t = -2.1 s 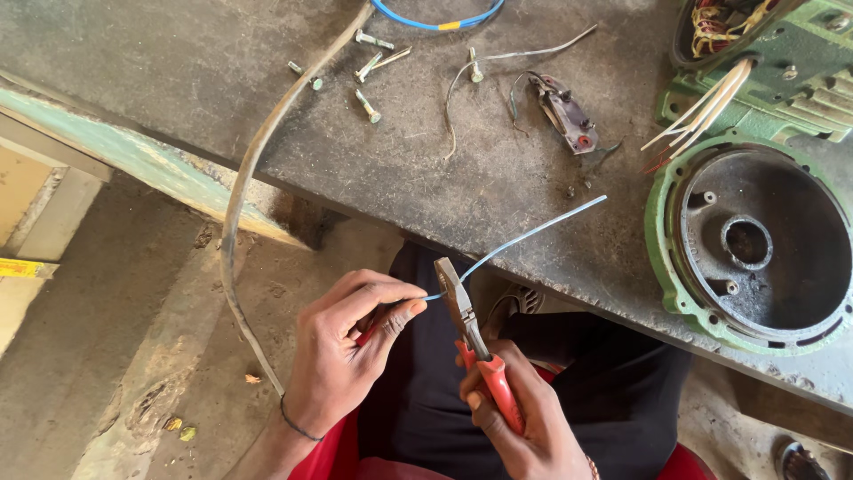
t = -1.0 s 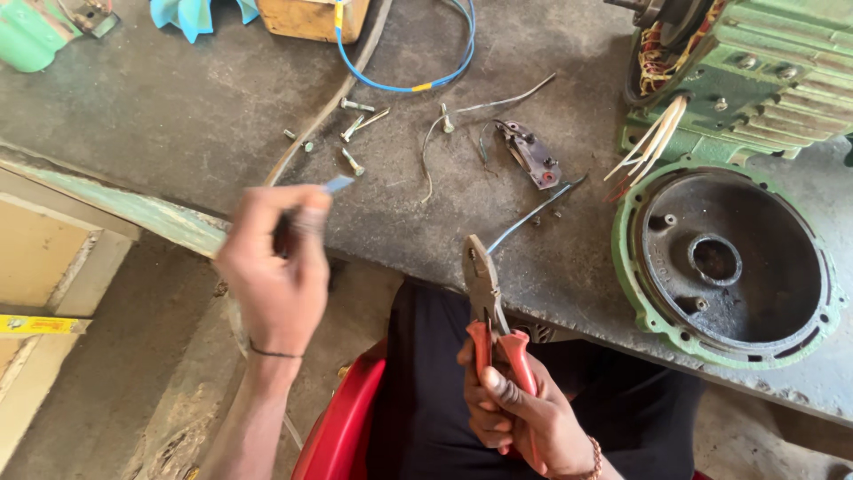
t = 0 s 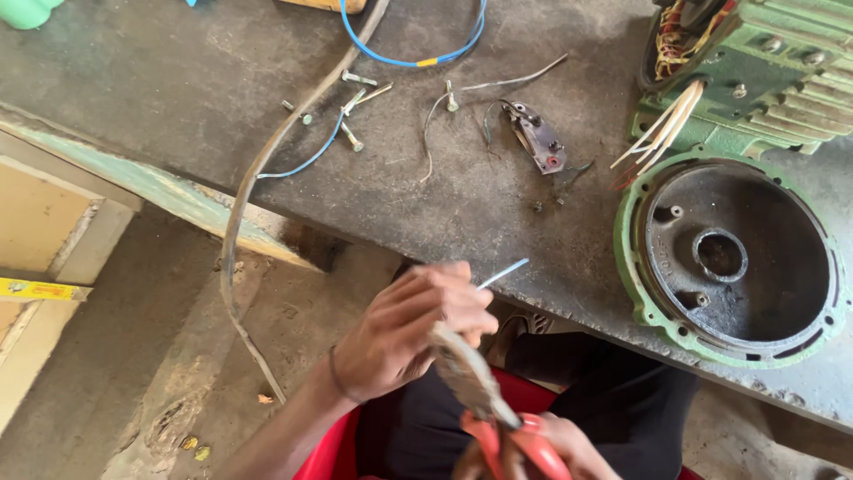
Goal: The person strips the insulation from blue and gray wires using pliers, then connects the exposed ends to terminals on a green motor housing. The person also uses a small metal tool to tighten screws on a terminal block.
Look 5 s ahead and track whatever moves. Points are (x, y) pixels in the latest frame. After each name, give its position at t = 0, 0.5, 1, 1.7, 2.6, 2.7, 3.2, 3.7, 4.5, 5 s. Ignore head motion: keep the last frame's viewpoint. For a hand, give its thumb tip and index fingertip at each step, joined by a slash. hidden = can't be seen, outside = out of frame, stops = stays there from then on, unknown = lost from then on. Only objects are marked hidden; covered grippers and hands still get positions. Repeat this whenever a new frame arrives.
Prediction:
red-handled pliers: (496, 411) (550, 363) (503, 360) (499, 359) (484, 372) (484, 373) (478, 406) (537, 368) (710, 447) outside
short blue wire with stripped end: (493, 279) (433, 292) (403, 321) (467, 315) (434, 314) (434, 302) (435, 351) (414, 385) (424, 290) (386, 309)
left hand: (481, 343)/(486, 321) (424, 303)/(425, 277) (458, 319)/(462, 288) (461, 338)/(455, 310) (438, 334)/(438, 291) (450, 339)/(431, 327) (450, 405)/(428, 379) (456, 368)/(383, 391) (425, 334)/(416, 359) (346, 310)/(364, 330)
right hand: (515, 439)/(499, 414) (551, 423)/(521, 360) (516, 457)/(471, 369) (509, 432)/(482, 388) (494, 436)/(467, 394) (503, 443)/(476, 400) (510, 468)/(472, 417) (508, 438)/(499, 377) (744, 409)/(695, 371) outside

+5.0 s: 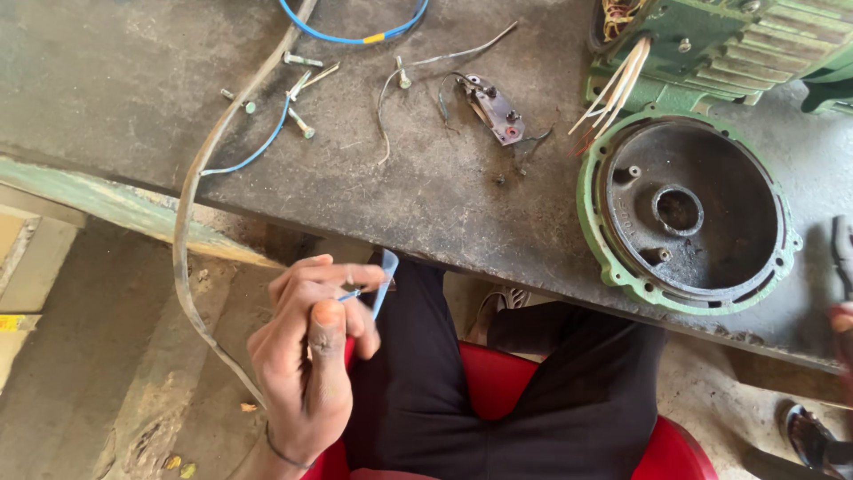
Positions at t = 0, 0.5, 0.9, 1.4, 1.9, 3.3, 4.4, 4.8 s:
red-handled pliers: (844, 293) outside stops
short blue wire with stripped end: (376, 293) (498, 276) (554, 301) (595, 144) (617, 64) (624, 38) (623, 34) (618, 33)
left hand: (334, 298)/(355, 318) (478, 286)/(506, 293) (521, 258)/(535, 266) (579, 70)/(580, 80) outside outside outside outside
right hand: (832, 328)/(826, 326) (512, 385)/(523, 333) (603, 341)/(604, 322) (613, 222)/(629, 225) (650, 101)/(655, 108) (687, 53)/(694, 60) (681, 50)/(691, 51) (669, 49)/(678, 48)

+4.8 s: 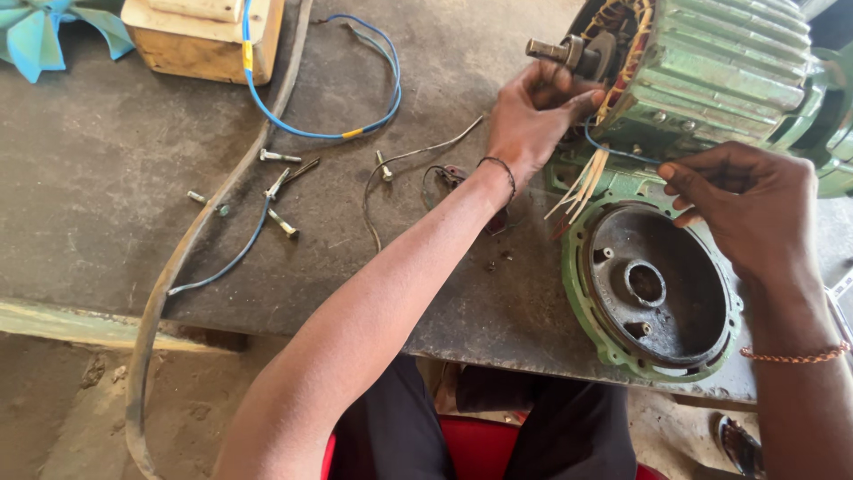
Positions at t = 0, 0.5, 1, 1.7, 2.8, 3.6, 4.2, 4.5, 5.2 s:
short blue wire with stripped end: (616, 152) (624, 155) (628, 165) outside (428, 386) (375, 330) (338, 291) stops
thin gray wire: (392, 159) (392, 159) (392, 159) (392, 159) (392, 159) (392, 159) (243, 118) (279, 187) (404, 348)
left hand: (593, 101)/(570, 98) (602, 103)/(584, 89) (596, 108)/(582, 107) outside/(656, 470) (473, 360)/(468, 362) (420, 251)/(440, 237) (165, 121)/(150, 82) (188, 185)/(185, 141) (404, 439)/(410, 389)
right hand: (667, 170)/(672, 169) (684, 175)/(689, 174) (678, 215)/(683, 214) outside/(695, 436) outside (565, 464)/(557, 454) (557, 435)/(551, 428) (553, 435)/(550, 431) outside/(711, 478)

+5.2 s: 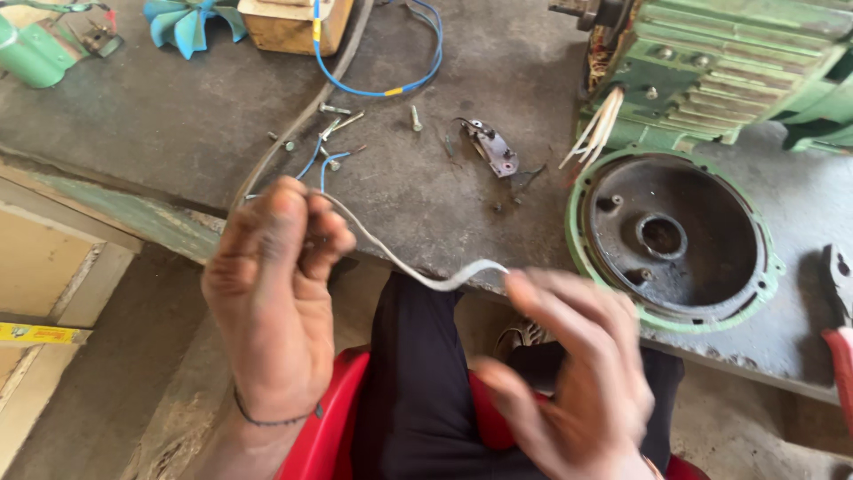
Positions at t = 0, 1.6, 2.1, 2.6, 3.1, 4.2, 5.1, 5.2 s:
red-handled pliers: (841, 327) (841, 327) (841, 327) (761, 469) (509, 402) (505, 389) (501, 371) (497, 369)
thin gray wire: (400, 264) (435, 289) (493, 273) (480, 295) (469, 373) (473, 347) (462, 361) (462, 357)
left hand: (284, 211)/(299, 190) (454, 318)/(461, 319) (467, 277)/(480, 290) (450, 307)/(453, 309) (463, 374)/(461, 364) (469, 364)/(478, 359) (478, 378)/(447, 371) (474, 364)/(449, 367)
right hand: (487, 362)/(532, 304) (514, 443)/(509, 420) unknown

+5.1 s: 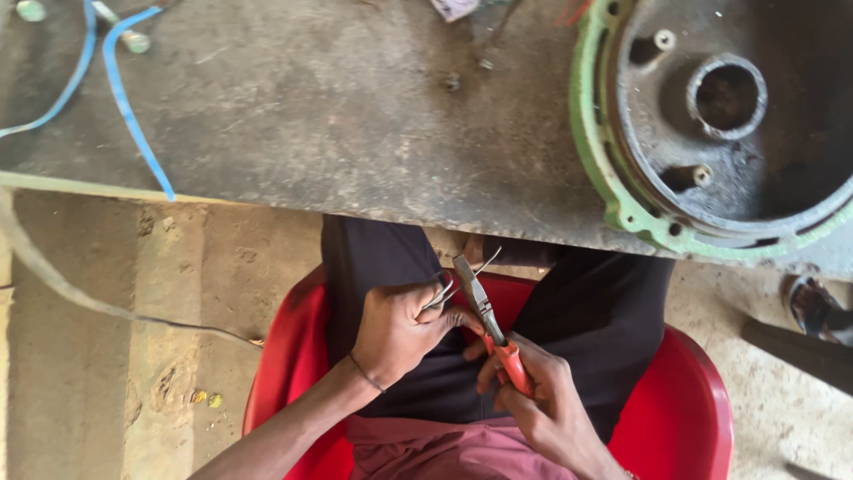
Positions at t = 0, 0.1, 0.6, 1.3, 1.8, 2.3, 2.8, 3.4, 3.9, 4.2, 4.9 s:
red-handled pliers: (494, 333) (489, 330) (526, 314) (482, 320) (469, 323) (525, 321) (521, 325) (493, 337) (477, 329) (474, 332) (460, 339)
thin gray wire: (441, 293) (439, 292) (419, 262) (432, 254) (431, 264) (412, 254) (416, 256) (408, 254) (421, 255) (467, 261) (445, 260)
left hand: (463, 315)/(424, 316) (456, 304)/(425, 314) (432, 278)/(420, 268) (461, 312)/(442, 295) (447, 303)/(420, 307) (459, 285)/(407, 308) (446, 283)/(428, 287) (445, 290)/(433, 286) (457, 301)/(454, 283) (451, 294)/(463, 306) (446, 314)/(434, 317)
right hand: (516, 396)/(484, 364) (512, 378)/(486, 338) (525, 375)/(514, 309) (501, 381)/(473, 350) (496, 398)/(457, 338) (513, 358)/(509, 305) (518, 394)/(504, 329) (501, 409)/(479, 343) (495, 389)/(469, 359) (493, 386)/(471, 343) (494, 377)/(466, 344)

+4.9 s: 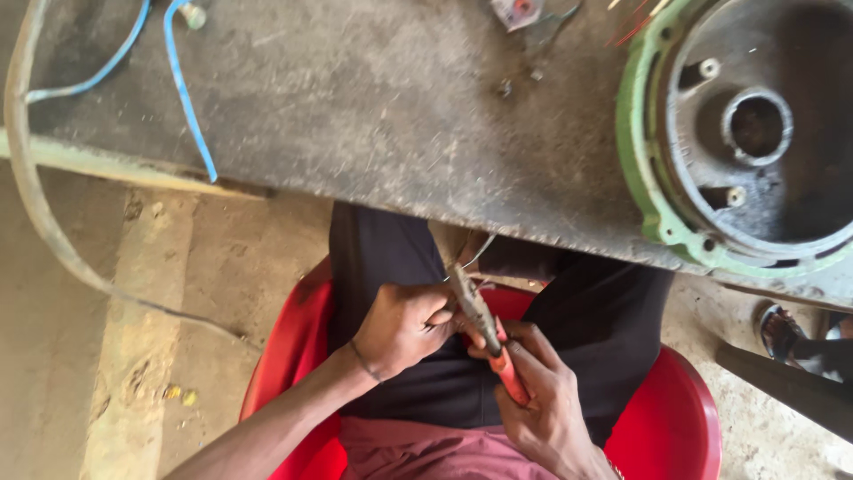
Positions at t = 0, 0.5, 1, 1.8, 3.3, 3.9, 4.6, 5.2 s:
red-handled pliers: (488, 340) (615, 356) outside outside stops
thin gray wire: (467, 264) (441, 266) (445, 268) (471, 305) (417, 303) (507, 343) (598, 349) outside
small dark terminal plate with leads: (516, 11) (516, 11) (516, 11) (516, 11) (516, 11) (516, 11) (516, 11) outside
left hand: (463, 316)/(453, 319) (482, 308)/(416, 320) (483, 320)/(467, 320) (505, 373)/(500, 358) (480, 391)/(476, 375) (437, 371)/(403, 346) (465, 95)/(496, 32) (511, 7)/outside
right hand: (507, 382)/(483, 348) (587, 389)/(599, 341) outside (539, 367)/(538, 359) (515, 396)/(521, 342) (606, 344)/(625, 331) (818, 282)/(846, 259) outside

